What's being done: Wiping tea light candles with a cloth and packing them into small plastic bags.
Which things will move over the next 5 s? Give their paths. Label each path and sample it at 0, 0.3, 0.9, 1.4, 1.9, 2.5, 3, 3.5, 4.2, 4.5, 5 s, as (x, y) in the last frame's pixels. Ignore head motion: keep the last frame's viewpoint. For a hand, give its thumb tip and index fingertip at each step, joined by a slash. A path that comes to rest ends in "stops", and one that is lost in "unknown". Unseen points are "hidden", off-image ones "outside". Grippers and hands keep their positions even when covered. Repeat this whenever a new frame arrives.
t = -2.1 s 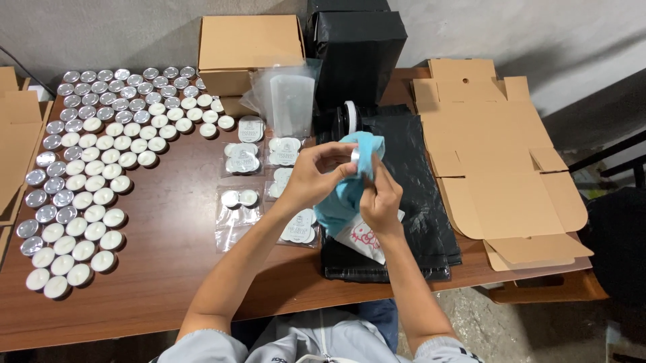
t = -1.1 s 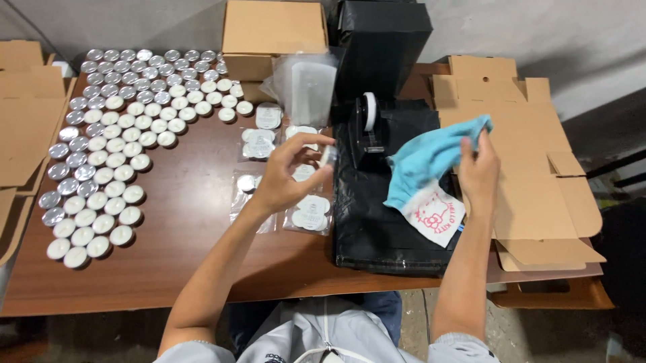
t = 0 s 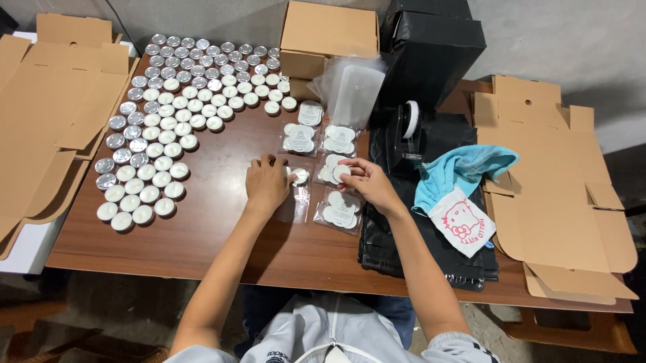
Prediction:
white tea light candle: (342, 173) (337, 179) (305, 217) (293, 221) (293, 208) (289, 206) (285, 196) (284, 185) stops
small clear plastic bag with candles: (293, 194) (288, 196) (274, 188) stops
left hand: (294, 177)/(283, 164) (290, 179)/(271, 163) (284, 219)/(278, 199) (278, 212)/(276, 207) (277, 211)/(277, 209) (276, 215)/(278, 210) (273, 216)/(275, 212) (274, 212)/(274, 213) (268, 213)/(274, 214) stops
right hand: (340, 178)/(339, 164) (337, 184)/(335, 171) (307, 219)/(300, 206) (290, 236)/(288, 210) (291, 218)/(297, 203) (291, 224)/(298, 222) (287, 225)/(286, 213) (287, 225)/(289, 208) (288, 209)/(289, 201) (287, 205)/(287, 196) (290, 199)/(291, 194)

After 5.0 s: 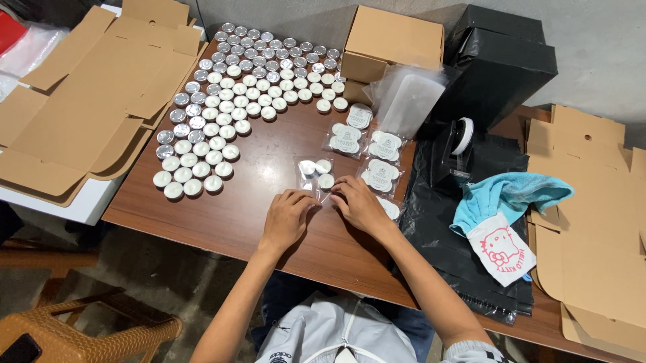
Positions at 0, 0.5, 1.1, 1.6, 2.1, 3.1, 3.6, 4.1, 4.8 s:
blue Hello Kitty cloth: (503, 215) (503, 215) (503, 215) (503, 215) (503, 215) (503, 215) (503, 215) (518, 231) (543, 206)
white tea light candle: (231, 151) (231, 151) (231, 151) (231, 151) (232, 152) (252, 157) (299, 149) (485, 163) (539, 177)
left hand: (307, 206)/(318, 205) (307, 206)/(316, 206) (310, 209)/(315, 205) (289, 192)/(286, 179) (235, 161)/(231, 149) (258, 164)/(245, 148) (308, 159)/(299, 140) (483, 177)/(492, 151) (536, 189)/(549, 164)
right hand: (332, 197)/(332, 192) (331, 198)/(330, 189) (328, 202)/(326, 195) (334, 199)/(330, 195) (334, 199)/(333, 197) (338, 197)/(336, 194) (458, 182)/(465, 179) (557, 194)/(565, 213) (591, 210)/(618, 200)

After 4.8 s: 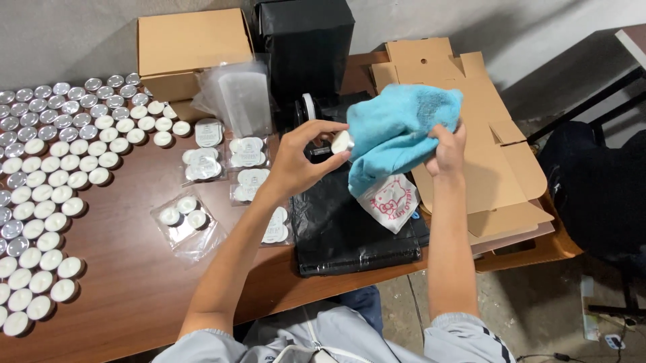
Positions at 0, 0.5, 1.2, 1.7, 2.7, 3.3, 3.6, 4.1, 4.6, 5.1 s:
blue Hello Kitty cloth: (396, 146) (339, 181) (344, 192) (335, 186) (322, 183) (325, 188) (324, 185) (328, 199) (323, 199) (325, 189)
white tea light candle: (342, 142) (329, 134) (339, 163) (334, 150) (317, 137) (323, 146) (318, 143) (317, 143) (310, 139) (326, 154)
left hand: (349, 152)/(347, 125) (334, 143)/(332, 117) (340, 160)/(347, 152) (340, 156)/(337, 138) (324, 147)/(315, 119) (328, 158)/(320, 134) (329, 157)/(319, 128) (323, 154)/(319, 129) (318, 152)/(310, 123) (335, 165)/(328, 139)
right hand: (429, 134)/(444, 116) (347, 162)/(339, 173) (358, 137)/(348, 166) (362, 156)/(346, 173) (344, 159)/(333, 176) (336, 145)/(335, 150) (332, 159)/(328, 150) (353, 152)/(340, 164) (347, 181)/(341, 202) (350, 162)/(339, 188)

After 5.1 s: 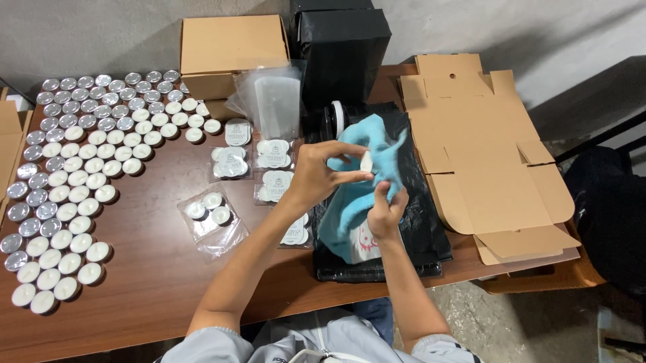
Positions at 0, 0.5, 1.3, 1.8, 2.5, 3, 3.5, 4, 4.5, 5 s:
white tea light candle: (366, 162) (365, 161) (357, 149) (361, 147) (360, 148) (359, 150) (364, 146) (355, 147) (350, 140) (351, 141)
left hand: (372, 174)/(366, 147) (371, 175)/(367, 149) (359, 158)/(357, 130) (360, 157)/(356, 131) (362, 156)/(357, 134) (360, 162)/(358, 133) (360, 153)/(363, 128) (360, 166)/(355, 131) (346, 150)/(350, 115) (350, 151)/(349, 114)
right hand: (385, 171)/(371, 196) (370, 181)/(364, 159) (370, 147)/(368, 146) (369, 152)/(367, 140) (369, 155)/(373, 147) (372, 154)/(371, 150) (375, 151)/(372, 145) (367, 156)/(366, 147) (367, 161)/(357, 149) (369, 144)/(361, 163)

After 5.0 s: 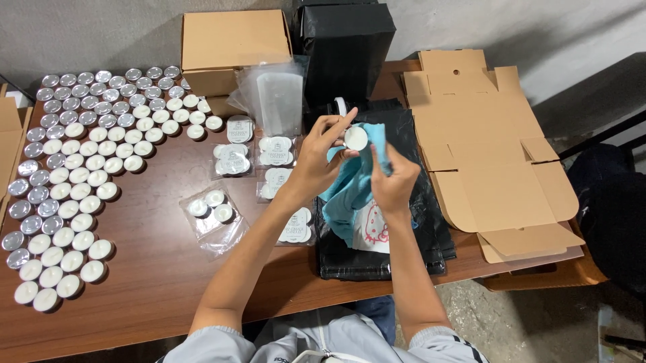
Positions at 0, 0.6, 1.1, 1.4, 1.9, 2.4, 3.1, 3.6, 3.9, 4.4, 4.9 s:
white tea light candle: (355, 138) (363, 146) (359, 144) (357, 143) (363, 158) (374, 163) stops
left hand: (354, 148)/(353, 111) (368, 156)/(365, 129) (365, 160)/(360, 151) (367, 156)/(362, 132) (364, 154)/(371, 146) (370, 160)/(374, 151) (377, 164)/(370, 143) (379, 172)/(373, 148) (379, 176)/(373, 158) (364, 163)/(378, 148) (362, 158)/(377, 150)
right hand: (373, 141)/(365, 160) (396, 156)/(390, 163) (366, 158)/(363, 143) (369, 166)/(363, 169) (379, 144)/(374, 134) (373, 166)/(372, 152) (379, 166)/(381, 149) (379, 163)/(379, 149) (383, 173)/(383, 175) (388, 163)/(379, 160) (384, 152)/(377, 151)

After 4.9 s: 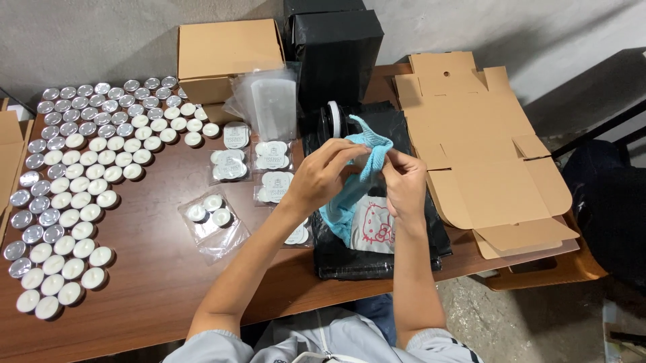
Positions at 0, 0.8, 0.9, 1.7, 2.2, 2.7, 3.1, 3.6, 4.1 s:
blue Hello Kitty cloth: (359, 190) (355, 196) (355, 196) (357, 193) (361, 196) (356, 198) (390, 176) (387, 186) (370, 192)
white tea light candle: (363, 158) (357, 159) (358, 159) (364, 161) (367, 163) (367, 167) (354, 160) (330, 158) (252, 203)
left hand: (353, 155)/(367, 147) (362, 167)/(360, 153) (360, 163)/(362, 154) (361, 168)/(363, 149) (356, 159)/(371, 151) (358, 168)/(367, 156) (353, 172)/(356, 146) (332, 172)/(333, 145) (249, 212)/(238, 173)
right hand: (375, 149)/(368, 149) (364, 167)/(363, 165) (375, 174)/(371, 181) (371, 156)/(369, 148) (374, 161)/(374, 162) (369, 163)/(373, 159) (442, 141)/(441, 133) (400, 152)/(405, 138) (256, 213)/(254, 186)

